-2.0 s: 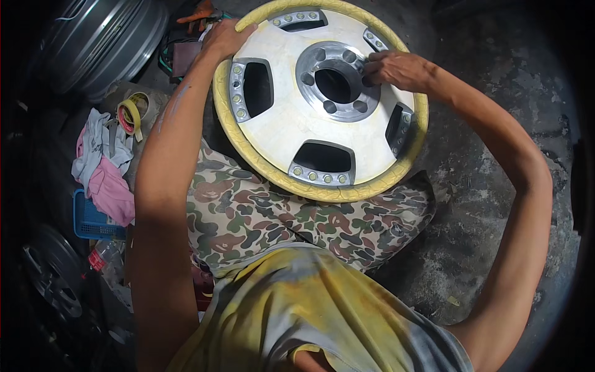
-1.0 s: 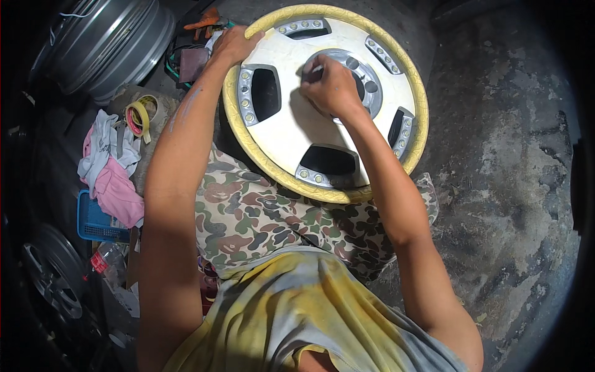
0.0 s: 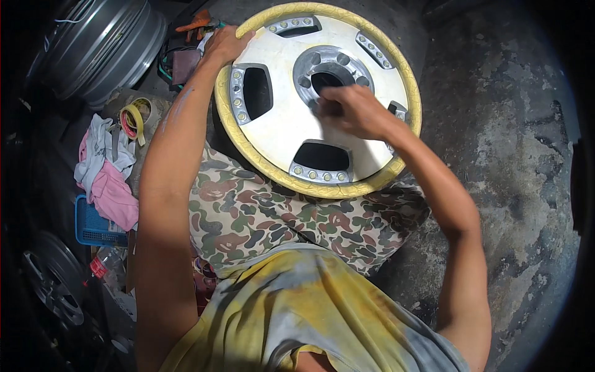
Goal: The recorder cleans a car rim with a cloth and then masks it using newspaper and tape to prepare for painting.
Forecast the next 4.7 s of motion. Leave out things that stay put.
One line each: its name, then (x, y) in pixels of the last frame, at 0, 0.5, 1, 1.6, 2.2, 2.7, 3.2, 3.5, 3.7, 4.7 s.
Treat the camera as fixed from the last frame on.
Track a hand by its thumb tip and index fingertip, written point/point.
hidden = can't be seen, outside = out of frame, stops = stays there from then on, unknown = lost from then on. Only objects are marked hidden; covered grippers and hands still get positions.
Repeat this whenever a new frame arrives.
small reddish-brown sandpaper piece: (324, 108) (339, 42) (414, 82) (426, 96) (421, 85) (414, 87) (395, 83) (366, 100) (361, 107) (359, 85)
left hand: (254, 33)/(243, 35) (251, 33)/(238, 29) (298, 55)/(284, 48) (309, 44)/(301, 38) (315, 42)/(310, 38) (367, 113)/(368, 86) (365, 110)/(364, 96) (366, 83)/(361, 81) (366, 93)/(359, 94) (348, 80)/(339, 67)
right hand: (332, 118)/(328, 107) (336, 33)/(342, 35) (405, 75)/(407, 74) (416, 90)/(420, 92) (415, 89)/(413, 86) (412, 85)/(410, 88) (398, 85)/(393, 88) (378, 97)/(367, 102) (373, 99)/(364, 106) (362, 99)/(367, 95)

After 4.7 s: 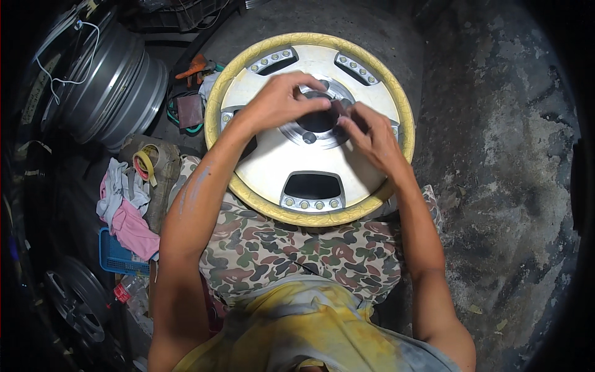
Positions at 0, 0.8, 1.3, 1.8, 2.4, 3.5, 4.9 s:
small reddish-brown sandpaper piece: (340, 110) (335, 89) (348, 97) (341, 87) (295, 85) (284, 102) (318, 80)
left hand: (324, 107)/(317, 96) (231, 61)/(223, 65) (239, 73)/(224, 68) (239, 73)/(225, 67) (240, 72)/(228, 66) stops
right hand: (345, 123)/(351, 117) (346, 99)/(344, 91) (345, 97)/(347, 95) (345, 93)/(347, 90) (306, 91)/(300, 85) (303, 103)/(289, 98) (325, 83)/(321, 77)

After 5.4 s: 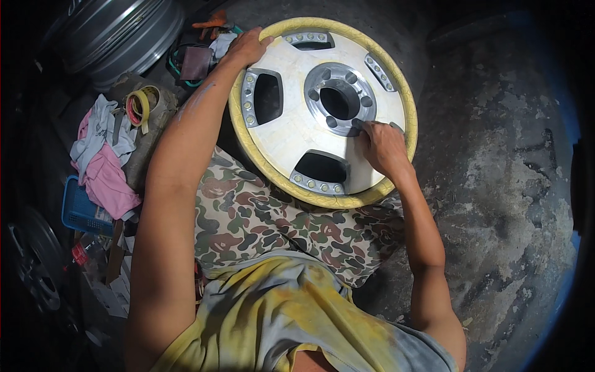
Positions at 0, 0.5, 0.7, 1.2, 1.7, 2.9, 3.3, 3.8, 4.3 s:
small reddish-brown sandpaper piece: (357, 125) (304, 106) (313, 118) (309, 105) (307, 78) (307, 97) (382, 105) (366, 110) (329, 67)
right hand: (365, 136)/(369, 135) (316, 118)/(313, 105) (323, 128)/(319, 113) (325, 123)/(322, 110) (323, 85)/(318, 77) (320, 91)/(315, 96) (388, 114)/(385, 109) (368, 113)/(373, 116) (334, 77)/(335, 75)

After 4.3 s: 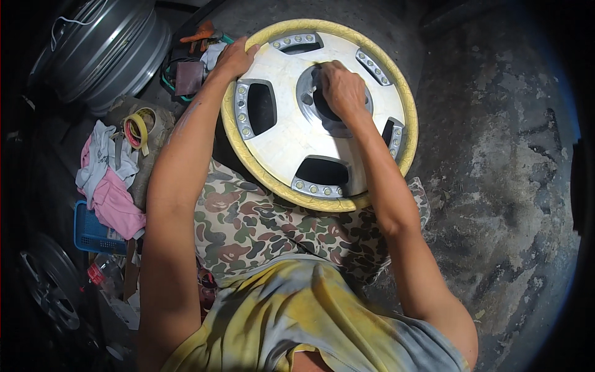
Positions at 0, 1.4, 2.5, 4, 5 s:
small reddish-brown sandpaper piece: (320, 68) (304, 117) hidden hidden hidden
pale gray-white cloth: (105, 154) (105, 154) (61, 119) (499, 121) (367, 115)
left hand: (257, 45)/(244, 37) (291, 122)/(291, 107) unknown
right hand: (327, 78)/(327, 75) (313, 111)/(302, 125) (264, 232)/(267, 183) (468, 105)/(471, 107) (364, 140)/(358, 124)

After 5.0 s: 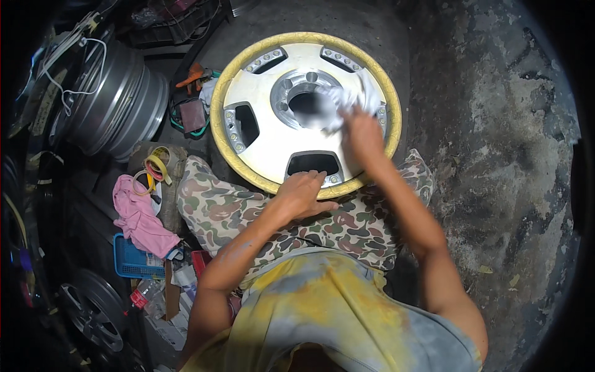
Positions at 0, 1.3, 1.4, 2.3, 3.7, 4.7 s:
pale gray-white cloth: (346, 104) (377, 89) (379, 89) (406, 104) (405, 121) (387, 122)
left hand: (335, 207)/(321, 179) (276, 89)/(267, 88) (276, 86)/(267, 85) (312, 59)/(309, 65) (323, 120)/(316, 120) (277, 115)/(277, 108)
right hand: (347, 128)/(338, 115) (396, 110)/(392, 108) (398, 111)/(394, 108) (400, 116)/(395, 109) (401, 124)/(396, 113) (397, 121)/(393, 113)

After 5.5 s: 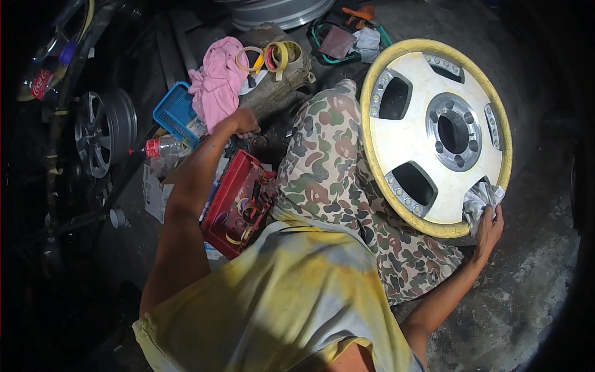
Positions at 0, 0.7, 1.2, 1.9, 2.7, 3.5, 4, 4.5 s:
white car rim with yellow taped edge: (441, 136) (450, 139) (452, 142) (438, 135) (453, 144) stops
small dark blade tool: hidden hidden hidden hidden (420, 95) (439, 87) (436, 85) (447, 88)
left hand: (255, 131)/(253, 132) (282, 129)/(282, 128) (286, 134)/(286, 132) (270, 138)/(273, 133) (421, 93)/(414, 90) (440, 90)/(437, 85) (444, 89)/(441, 85) (450, 91)/(449, 88)

